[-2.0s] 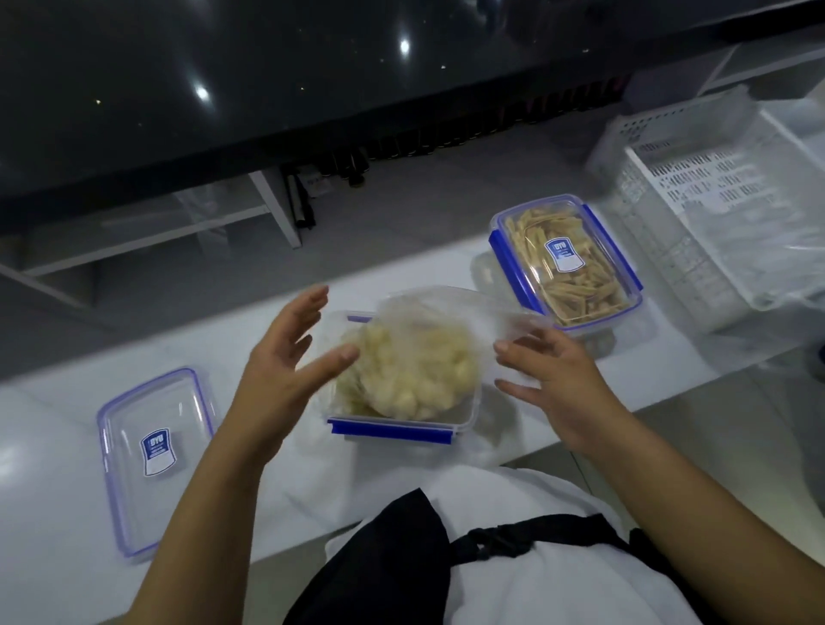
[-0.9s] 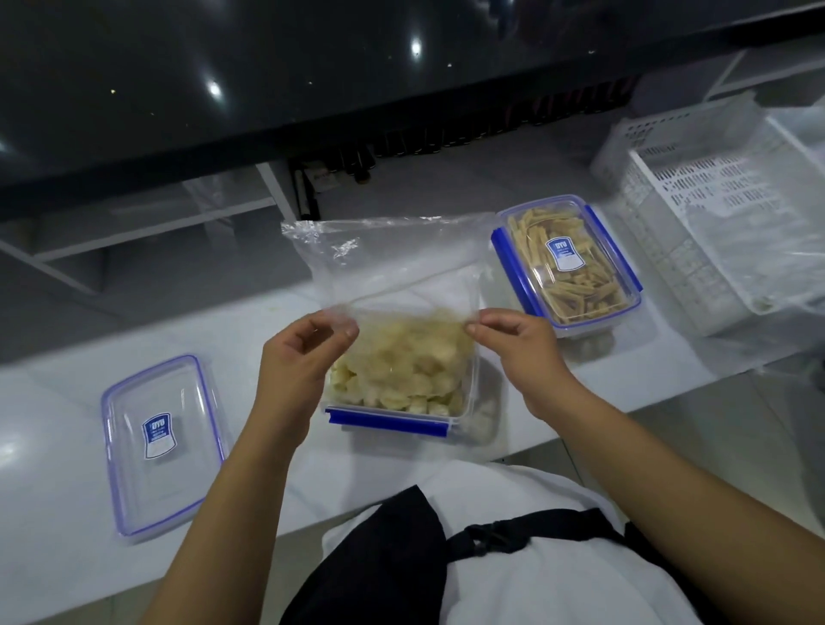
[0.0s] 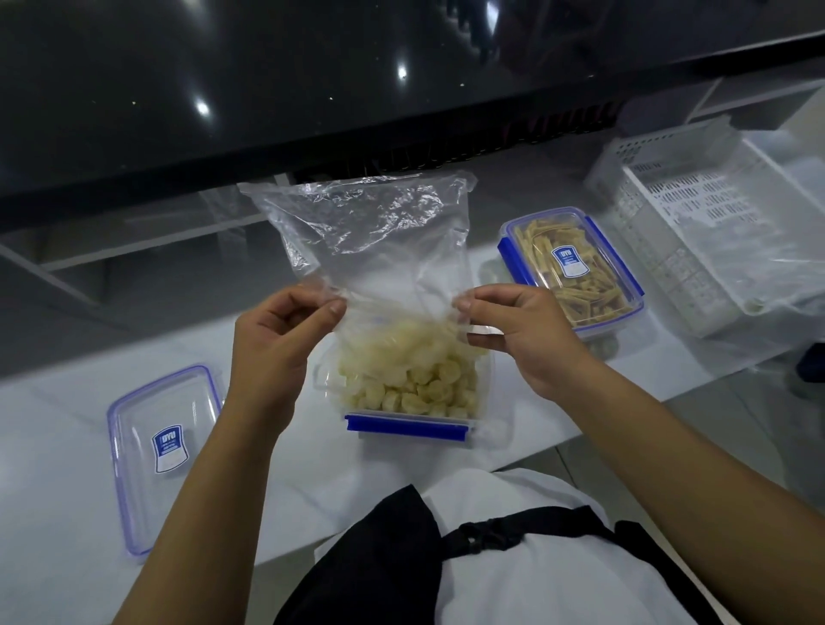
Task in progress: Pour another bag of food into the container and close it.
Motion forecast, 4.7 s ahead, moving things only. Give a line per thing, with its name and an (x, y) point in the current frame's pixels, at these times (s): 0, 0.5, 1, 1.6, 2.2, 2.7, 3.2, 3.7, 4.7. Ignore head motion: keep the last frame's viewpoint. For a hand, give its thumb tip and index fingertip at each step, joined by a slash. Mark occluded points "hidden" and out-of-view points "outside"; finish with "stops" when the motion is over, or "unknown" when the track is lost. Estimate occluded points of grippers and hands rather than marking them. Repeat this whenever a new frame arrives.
clear plastic food bag: (391, 271) (382, 254) (374, 253) (357, 234) (496, 258) (805, 211) (750, 246) (717, 226) (717, 226)
left hand: (339, 310)/(336, 303) (319, 302)/(317, 295) (312, 293)/(304, 289) (290, 261)/(282, 263) (417, 240)/(421, 234) (765, 189)/(779, 144) (730, 239)/(716, 211) (716, 203)/(705, 160) (257, 496)/(166, 499)
right hand: (459, 303)/(453, 302) (464, 292)/(456, 290) (447, 293)/(439, 293) (443, 272)/(437, 273) (567, 261)/(571, 259) outside (733, 257)/(723, 229) (764, 201)/(739, 175) (426, 433)/(385, 339)

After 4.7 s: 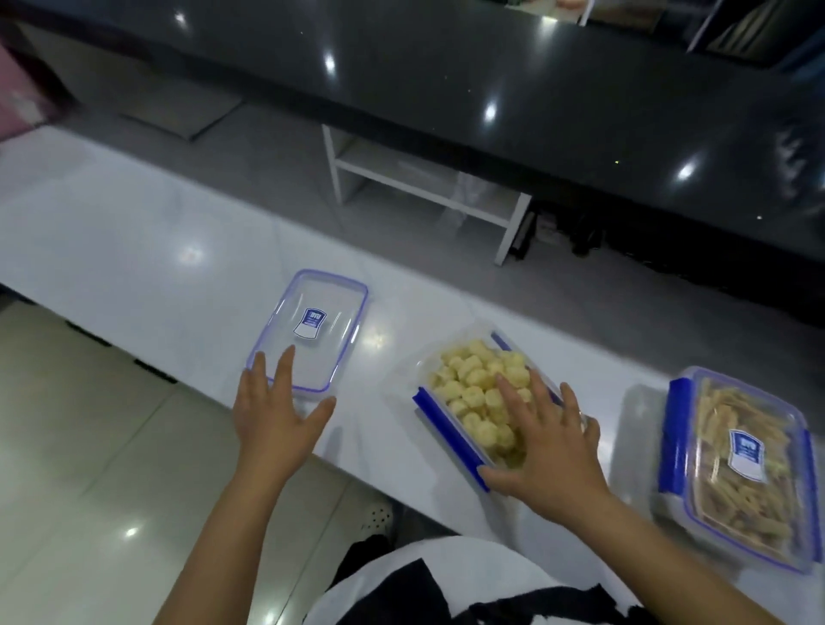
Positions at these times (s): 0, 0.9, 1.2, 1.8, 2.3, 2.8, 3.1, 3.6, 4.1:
clear blue-latched container with pale yellow food chunks: (487, 402) (487, 402) (487, 402) (487, 402) (487, 402) (487, 402) (487, 402) (472, 383) (480, 374)
clear lid with blue rim and label: (311, 330) (354, 308) (444, 340) (524, 408) (581, 413) (574, 413) (534, 455) (518, 465) (539, 478)
left hand: (331, 401)/(287, 352) (382, 382)/(344, 290) (465, 427)/(420, 310) (447, 379)/(469, 327) (527, 408)/(520, 351) (496, 389)/(483, 337) (397, 356)/(397, 332) (409, 379)/(417, 338) (416, 363)/(434, 318)
right hand: (477, 472)/(504, 373) (471, 373)/(509, 321) (489, 352)/(493, 331) (589, 381)/(560, 346) (538, 483)/(582, 343) (521, 465)/(573, 356) (501, 510)/(545, 411) (475, 525)/(530, 432) (488, 535)/(556, 449)

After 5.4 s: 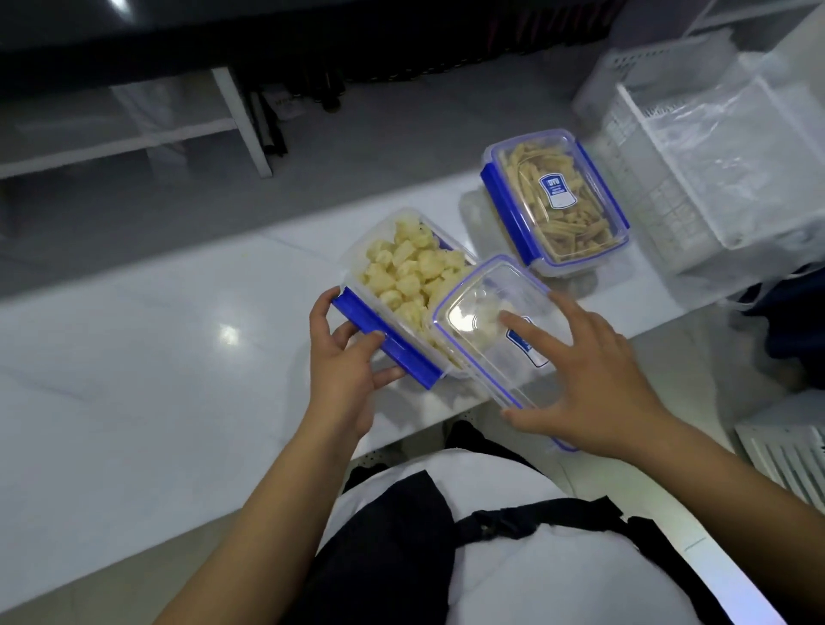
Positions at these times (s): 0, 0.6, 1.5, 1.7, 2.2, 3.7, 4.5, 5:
clear blue-latched container with pale yellow food chunks: (415, 294) (431, 290) (434, 286) (442, 278) stops
clear lid with blue rim and label: (516, 345) (500, 311) (525, 294) (583, 333) (523, 330) (474, 264) (486, 286) (486, 287)
left hand: (384, 331)/(349, 289) (395, 322)/(367, 284) (399, 321)/(371, 281) (402, 314)/(374, 271) (400, 310)/(374, 265) stops
right hand: (501, 417)/(501, 312) (490, 385)/(492, 287) (514, 370)/(523, 272) (574, 411)/(574, 305) (511, 404)/(510, 309) (451, 326)/(462, 241) (463, 347)/(476, 261) (465, 350)/(476, 263)

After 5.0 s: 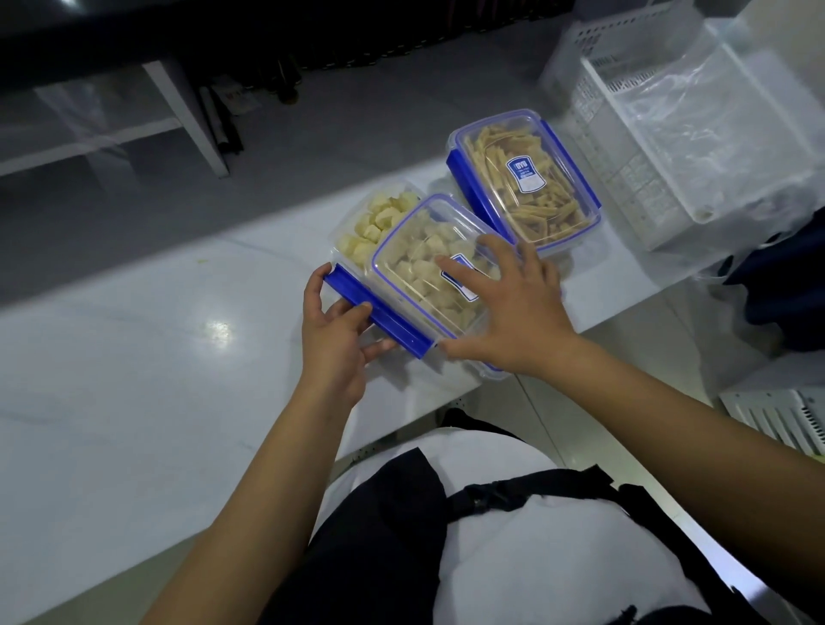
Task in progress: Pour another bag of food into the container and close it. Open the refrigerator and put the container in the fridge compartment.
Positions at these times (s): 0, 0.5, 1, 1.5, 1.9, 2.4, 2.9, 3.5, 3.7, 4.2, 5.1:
clear blue-latched container with pale yellow food chunks: (415, 268) (408, 272) (399, 295) (368, 317) (366, 319) (373, 319) (379, 316) (377, 320) (404, 329) (708, 390) outside
clear lid with blue rim and label: (455, 278) (473, 274) (401, 285) (369, 311) (367, 313) (374, 312) (379, 310) (376, 311) (404, 322) (715, 378) outside
left hand: (372, 302)/(337, 268) (363, 311)/(330, 269) (350, 333)/(320, 288) (315, 315)/(299, 273) (350, 332)/(318, 275) (348, 335)/(312, 274) (347, 333)/(301, 272) (340, 334)/(331, 312) (363, 342)/(356, 304) (651, 400)/(644, 321) outside
right hand: (437, 345)/(444, 254) (448, 335)/(464, 243) (373, 347)/(388, 258) (381, 375)/(364, 296) (377, 375)/(364, 295) (417, 301)/(421, 268) (416, 293)/(425, 266) (425, 308)/(435, 288) (464, 328)/(465, 307) outside/(778, 392) outside

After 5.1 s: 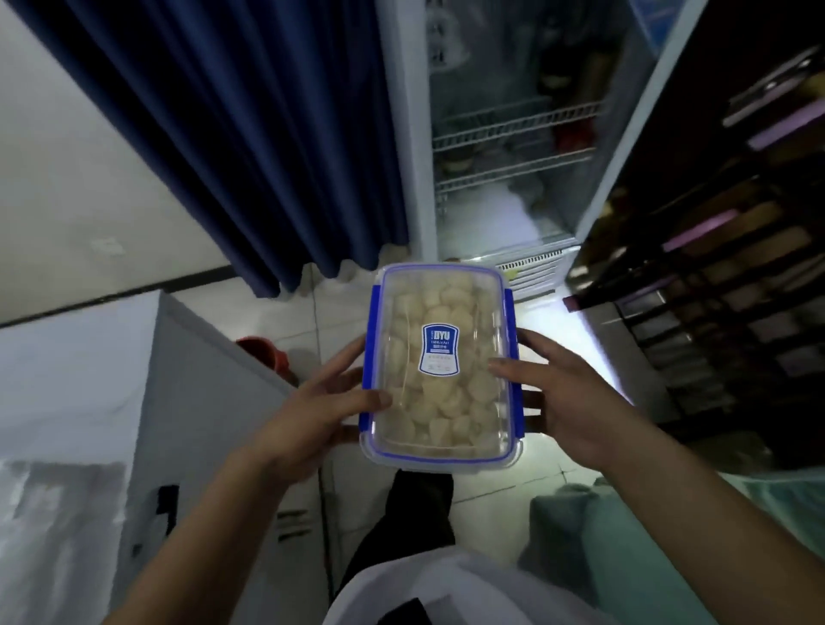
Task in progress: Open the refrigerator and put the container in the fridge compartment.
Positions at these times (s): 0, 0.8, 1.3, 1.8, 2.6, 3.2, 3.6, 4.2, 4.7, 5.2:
clear blue-latched container with pale yellow food chunks: (441, 367) (529, 139) (643, 193) outside outside (538, 161) (510, 93) (549, 65) (546, 68) (547, 49)
clear lid with blue rim and label: (441, 358) (533, 125) (650, 180) outside outside (541, 151) (511, 85) (549, 59) (545, 61) (547, 42)
glass refrigerator door: (516, 110) (509, 90) (538, 102) (634, 155) (710, 163) (726, 123) stops
left hand: (391, 405)/(384, 336) (423, 71)/(403, 62) (456, 124)/(434, 110) (677, 221)/(657, 181) (800, 281)/(794, 268) (495, 222)/(504, 202) (477, 151)/(481, 142) (518, 116)/(514, 117) (521, 107)/(513, 113) (527, 133)/(523, 90)
right hand: (486, 372)/(484, 338) (564, 213)/(585, 218) (667, 254)/(683, 253) (800, 396)/(821, 386) outside (572, 226)/(588, 213) (537, 132)/(545, 132) (557, 105)/(565, 84) (559, 114)/(554, 95) (552, 116)/(554, 80)

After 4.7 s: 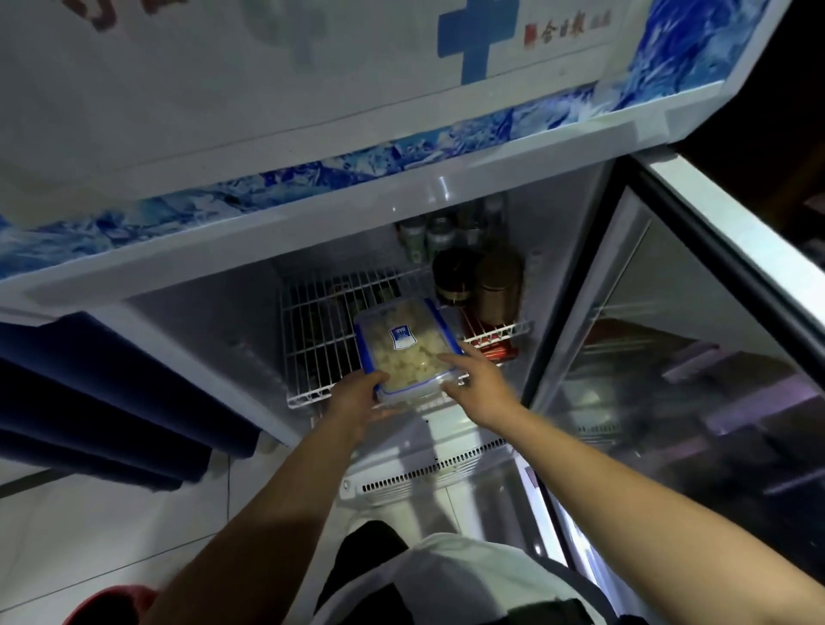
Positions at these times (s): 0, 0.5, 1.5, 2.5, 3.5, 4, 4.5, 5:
clear blue-latched container with pale yellow food chunks: (407, 350) (404, 329) (405, 308) (404, 306) (388, 324) hidden hidden hidden
clear lid with blue rim and label: (405, 341) (403, 318) (402, 301) (402, 300) (384, 314) hidden hidden hidden
left hand: (390, 377)/(386, 375) (402, 416)/(391, 353) (411, 394)/(396, 337) (405, 386)/(406, 330) (363, 488)/(329, 430) outside unknown
right hand: (442, 390)/(435, 357) (435, 391)/(434, 337) (446, 379)/(444, 326) (435, 378)/(442, 325) (388, 490)/(393, 422) outside unknown

